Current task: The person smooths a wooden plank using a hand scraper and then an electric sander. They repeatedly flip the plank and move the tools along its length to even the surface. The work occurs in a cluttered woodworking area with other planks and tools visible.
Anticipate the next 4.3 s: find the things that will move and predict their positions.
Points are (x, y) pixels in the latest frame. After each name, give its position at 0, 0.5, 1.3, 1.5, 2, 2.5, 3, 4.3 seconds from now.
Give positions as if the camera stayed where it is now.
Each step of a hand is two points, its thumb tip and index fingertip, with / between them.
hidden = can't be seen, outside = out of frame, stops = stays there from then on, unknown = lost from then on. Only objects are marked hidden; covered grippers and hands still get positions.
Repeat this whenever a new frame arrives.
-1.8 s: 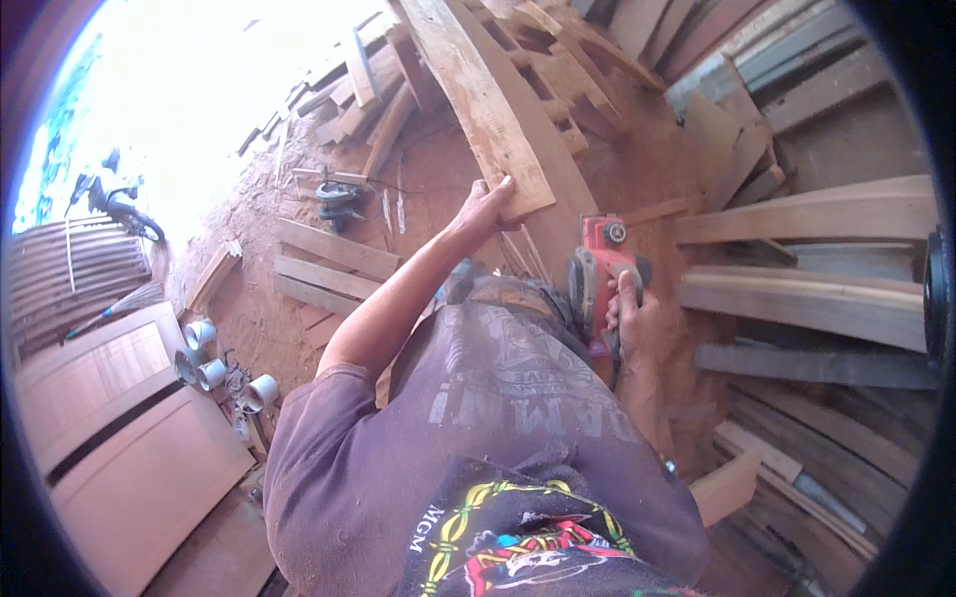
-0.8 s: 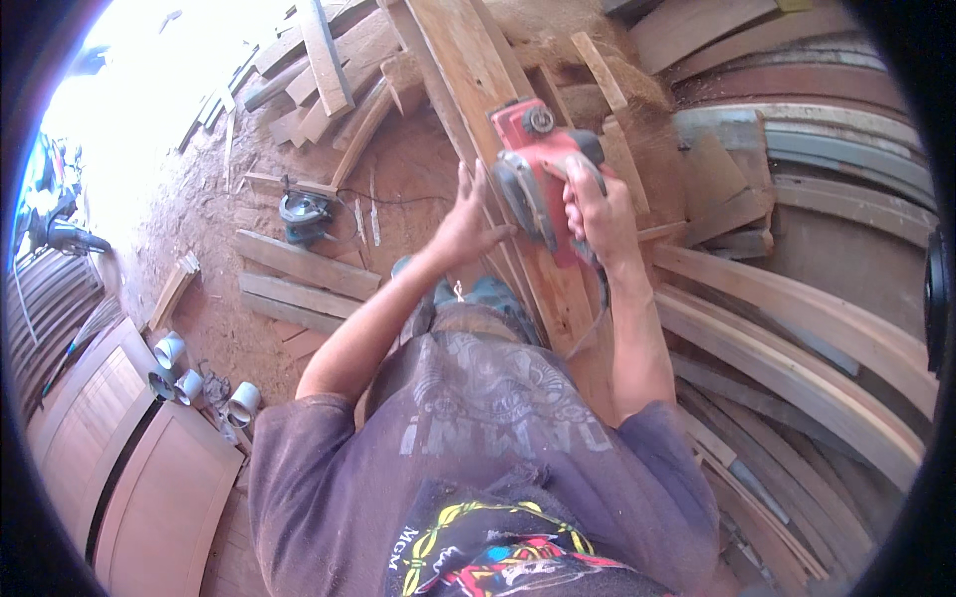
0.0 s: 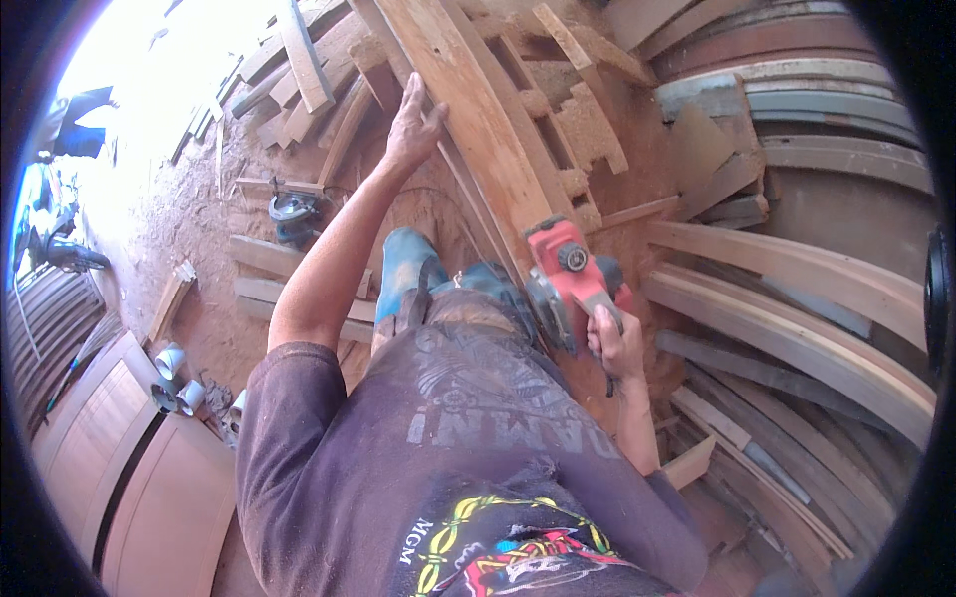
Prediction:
red electric planer: (577, 287) (528, 155) (430, 31) (507, 201) (512, 213) (472, 96) (578, 304) outside
left hand: (448, 103)/(416, 74) (448, 125)/(422, 89) (423, 118)/(406, 87) (368, 149)/(350, 131) (356, 240)/(344, 237) (384, 119)/(371, 101) (437, 98)/(409, 67) (461, 137)/(420, 95)
right hand: (597, 300)/(592, 326) (554, 159)/(552, 194) outside/(435, 19) (530, 202)/(535, 229) (532, 212)/(533, 242) (481, 53)/(495, 97) (601, 319)/(595, 341) outside

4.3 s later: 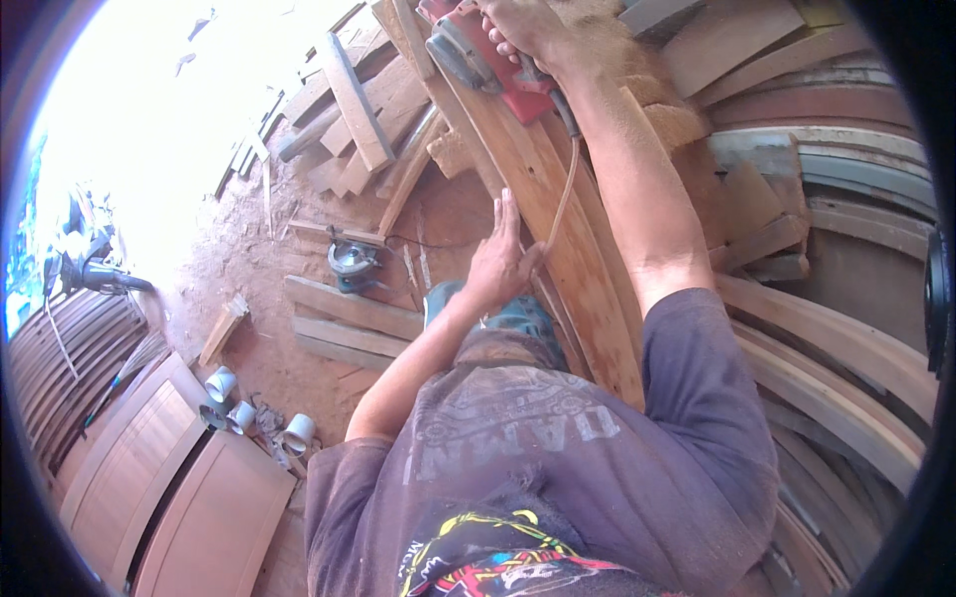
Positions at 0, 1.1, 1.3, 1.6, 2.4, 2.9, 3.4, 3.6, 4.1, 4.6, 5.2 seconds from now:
light wooden plank: (526, 161) (526, 161) (526, 161) (526, 161) (526, 161) (526, 161) (526, 161) (520, 204) (492, 191) (478, 207) (519, 215)
red electric planer: (485, 52) (636, 461) (635, 481) (620, 468) (634, 473) (627, 462) (641, 458) (650, 419) (634, 380) (636, 379) (638, 393)
left hand: (545, 248)/(501, 193) (685, 520)/(703, 521) outside outside outside (599, 346)/(631, 316) (586, 342)/(609, 322) (579, 344)/(591, 308) (548, 314)/(544, 309) (517, 349)/(527, 326) (572, 472)/(569, 423)
right hand: outside/(473, 33) (640, 460)/(624, 451) (637, 470)/(618, 462) (632, 459)/(610, 459) (648, 462)/(621, 465) (642, 444)/(628, 446) (644, 456)/(637, 440) (640, 421)/(633, 412) (639, 390)/(633, 379) (640, 387)/(628, 386) (645, 388)/(638, 392)

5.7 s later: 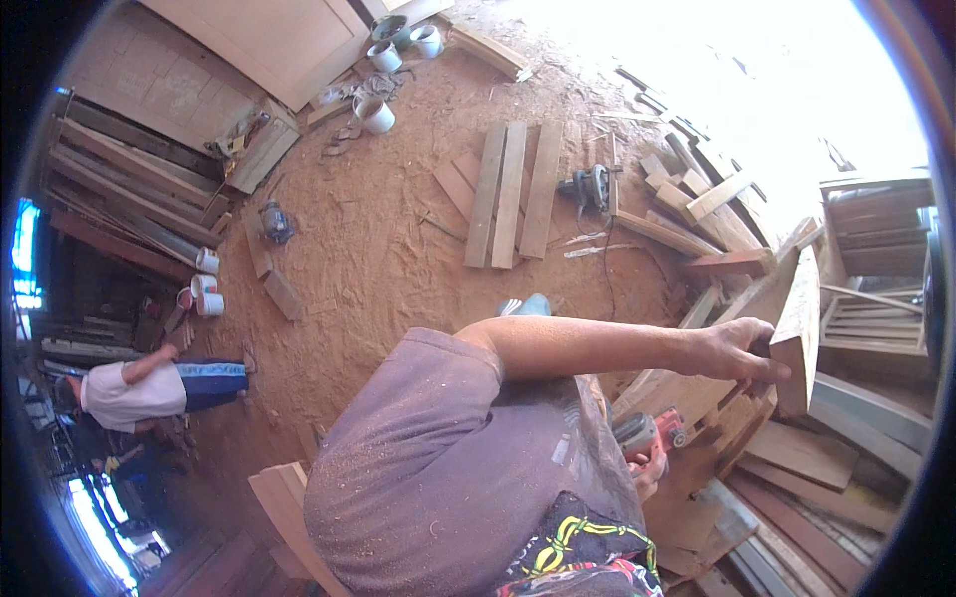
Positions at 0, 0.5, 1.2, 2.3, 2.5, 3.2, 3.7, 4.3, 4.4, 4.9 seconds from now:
light wooden plank: (799, 321) (845, 333) (850, 353) (848, 379) (852, 388) (814, 403) (742, 384) (750, 521) stops
red electric planer: (645, 442) (643, 446) (643, 447) (637, 452) (639, 448) (641, 452) (612, 496) (612, 484) (611, 484) (596, 477)
left hand: (783, 380)/(781, 368) (801, 371)/(796, 361) (822, 334)/(814, 341) (827, 395)/(819, 388) (833, 423)/(821, 410) (735, 438)/(758, 399) (624, 410)/(661, 361) (655, 488)/(652, 489) (650, 543)/(649, 551) (630, 524)/(606, 589)
right hand: (674, 444)/(657, 440) (662, 451)/(640, 451) (661, 452)/(640, 447) (662, 453)/(643, 445) (661, 453)/(641, 446) (659, 461)/(638, 454) (616, 489)/(604, 482) (627, 479)/(610, 486) (625, 477)/(602, 485) (632, 483)/(602, 496)

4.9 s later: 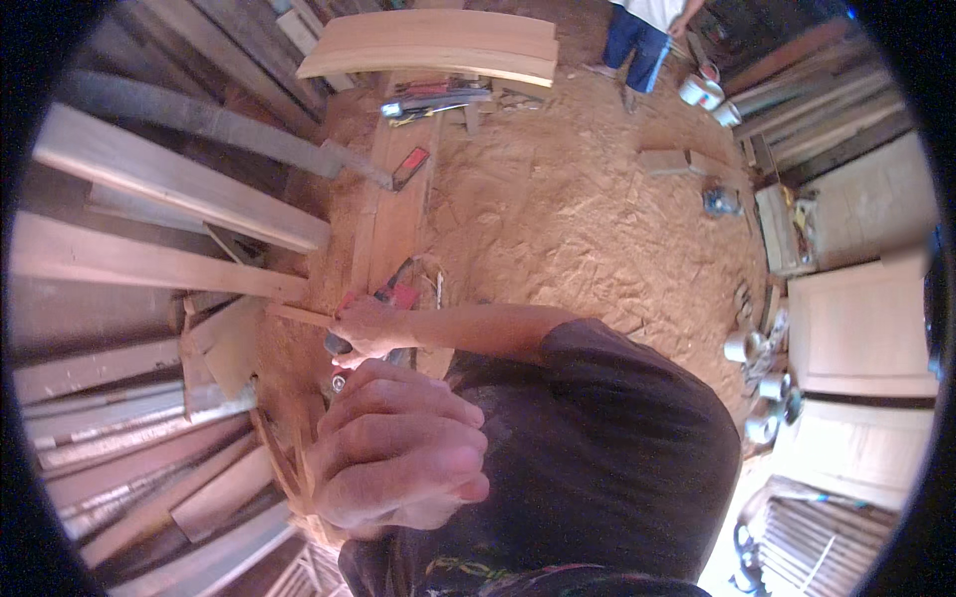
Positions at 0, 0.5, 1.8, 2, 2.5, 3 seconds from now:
left hand: (511, 494)/(462, 460) (609, 547)/(607, 543) (301, 435)/(272, 363) (294, 320)/(283, 284) (342, 386)/(334, 380) (426, 427)/(366, 427)
right hand: (343, 365)/(347, 328) (338, 360)/(347, 331) (344, 367)/(355, 348) (347, 370)/(361, 345) (343, 371)/(358, 343) (351, 376)/(370, 355)

